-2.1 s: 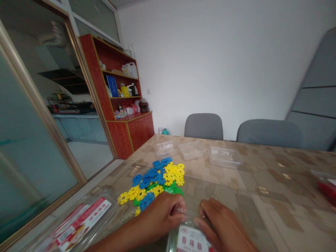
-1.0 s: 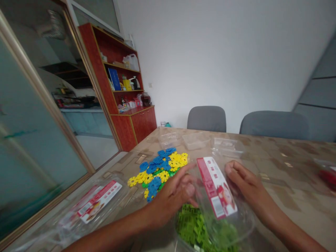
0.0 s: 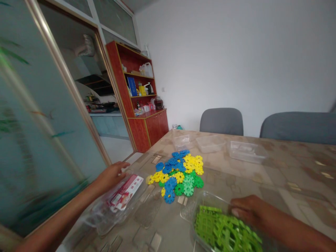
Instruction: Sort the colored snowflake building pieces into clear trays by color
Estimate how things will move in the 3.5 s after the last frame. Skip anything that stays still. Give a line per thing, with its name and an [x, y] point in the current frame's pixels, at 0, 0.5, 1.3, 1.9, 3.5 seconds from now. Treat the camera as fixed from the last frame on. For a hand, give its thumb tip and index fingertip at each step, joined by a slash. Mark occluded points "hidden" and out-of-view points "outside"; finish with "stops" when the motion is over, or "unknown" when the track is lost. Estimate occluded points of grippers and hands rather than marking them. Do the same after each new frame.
clear plastic tray: [226, 228] [216, 215] [174, 151] [173, 155] [194, 152]
bunch of lime green building pieces: [226, 231] [216, 217] [172, 152] [174, 161] [179, 157]
left hand: [132, 172]/[133, 167] [195, 246]/[200, 176] [169, 163]/[170, 135] [161, 157]/[175, 152] [191, 165]/[187, 140]
right hand: [230, 208]/[244, 225] [223, 194]/[237, 211] [196, 154]/[193, 149] [194, 163]/[192, 159] [216, 167]/[212, 151]

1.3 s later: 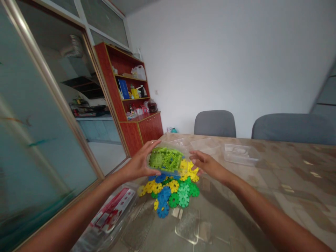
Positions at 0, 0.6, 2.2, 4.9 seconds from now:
clear plastic tray: [167, 160] [167, 163] [188, 161] [229, 175]
bunch of lime green building pieces: [165, 160] [168, 168] [173, 168] [173, 168]
left hand: [162, 173]/[163, 141] [154, 165]/[169, 158] [186, 174]/[181, 146] [201, 182]/[207, 172]
right hand: [190, 161]/[188, 155] [189, 170]/[187, 164] [212, 174]/[208, 157] [251, 182]/[250, 179]

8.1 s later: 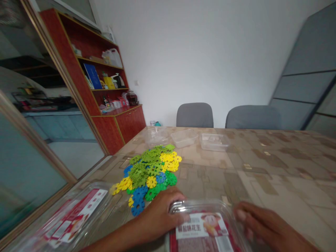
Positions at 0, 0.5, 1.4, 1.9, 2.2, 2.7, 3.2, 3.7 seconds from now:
clear lid with peanut snack label: [202, 228] [202, 230] [202, 228] [201, 222] [200, 225] [207, 227] [205, 202] [213, 222]
clear plastic tray: [204, 241] [203, 246] [202, 236] [202, 232] [202, 236] [207, 240] [206, 229] [210, 233]
bunch of red building pieces: [202, 244] [202, 248] hidden hidden hidden [207, 242] [203, 229] [200, 236]
left hand: [188, 219]/[189, 212] [190, 216]/[189, 208] [190, 210]/[185, 208] [192, 203]/[187, 203] [190, 197]/[189, 201] [190, 195]/[192, 195] [188, 202]/[183, 168] [197, 250]/[212, 205]

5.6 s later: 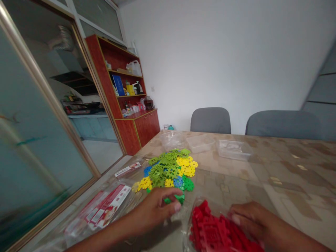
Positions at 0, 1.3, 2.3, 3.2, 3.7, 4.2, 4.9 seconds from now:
clear plastic tray: [223, 230] [161, 153] [189, 181] [247, 169] [243, 160] stops
bunch of red building pieces: [220, 231] [162, 158] [160, 159] stops
left hand: [179, 201]/[182, 193] [155, 151]/[158, 142] [170, 167]/[172, 155] unknown
right hand: [229, 217]/[244, 237] [223, 202]/[220, 209] [233, 208]/[225, 176] [264, 178]/[262, 174] [256, 174]/[255, 167] [240, 156]/[232, 151] [227, 148]/[219, 147]

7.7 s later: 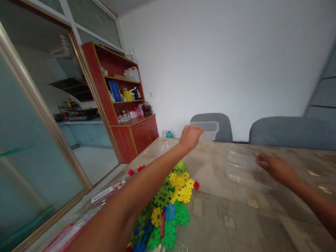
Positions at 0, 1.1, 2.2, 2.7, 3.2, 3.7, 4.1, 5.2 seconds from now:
clear plastic tray: [204, 131] [207, 149] [194, 148] stops
clear plastic tray: [167, 148] [162, 148] [157, 150] [148, 152] stops
bunch of lime green building pieces: [164, 195] [164, 195] [164, 195] [164, 195] [151, 202] [151, 204] [146, 216] [154, 225]
bunch of red building pieces: hidden [150, 177] [150, 177] [150, 177] [150, 178] [156, 180] [176, 214] [191, 232]
pile of blue, yellow and green snowflake pieces: [165, 213] [165, 213] [165, 213] [165, 213] [157, 216] [157, 219] [157, 226] [158, 228]
left hand: [199, 136]/[199, 134] [152, 152]/[151, 149] [149, 148]/[148, 146] [132, 167]/[131, 166] [145, 174]/[144, 172] [154, 179]/[150, 176] [169, 196]/[167, 184] outside/[138, 209]
right hand: [257, 161]/[257, 161] [217, 150]/[218, 149] [203, 144]/[204, 143] [203, 153]/[203, 161] [172, 171]/[170, 170] [179, 178]/[179, 177] [195, 197]/[195, 196] [134, 207]/[136, 191]

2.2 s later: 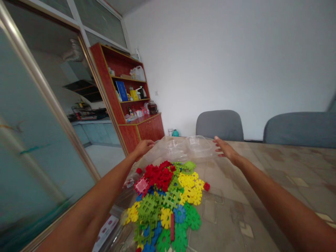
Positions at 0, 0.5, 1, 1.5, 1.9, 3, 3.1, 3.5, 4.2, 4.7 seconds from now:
clear plastic tray: [164, 148] [155, 150] stops
bunch of lime green building pieces: [159, 202] [159, 202] [161, 201] [160, 203] [156, 215] [165, 225] [166, 226] [195, 247] [261, 215] [257, 208]
bunch of red building pieces: [158, 176] [158, 176] [158, 177] [164, 179] [185, 215] [202, 235] [203, 236] [227, 243] [248, 239] [247, 223]
pile of blue, yellow and green snowflake pieces: [168, 216] [168, 216] [166, 217] [166, 220] [166, 228] [168, 230] [168, 230] [176, 223] [186, 244] [193, 226]
left hand: [156, 147]/[155, 144] [140, 165]/[139, 164] [152, 173]/[151, 170] [162, 178]/[157, 175] [178, 197]/[175, 184] outside/[147, 208] outside/[148, 208] outside/[179, 226] [139, 218]/[148, 198] [118, 201]/[123, 193]
right hand: [213, 142]/[213, 142] [213, 152]/[213, 160] [180, 171]/[178, 169] [188, 179]/[187, 177] [206, 199]/[206, 198] [143, 206]/[144, 189] [145, 208]/[145, 192] [177, 225]/[171, 206] [193, 226]/[186, 222] [136, 239]/[131, 224]

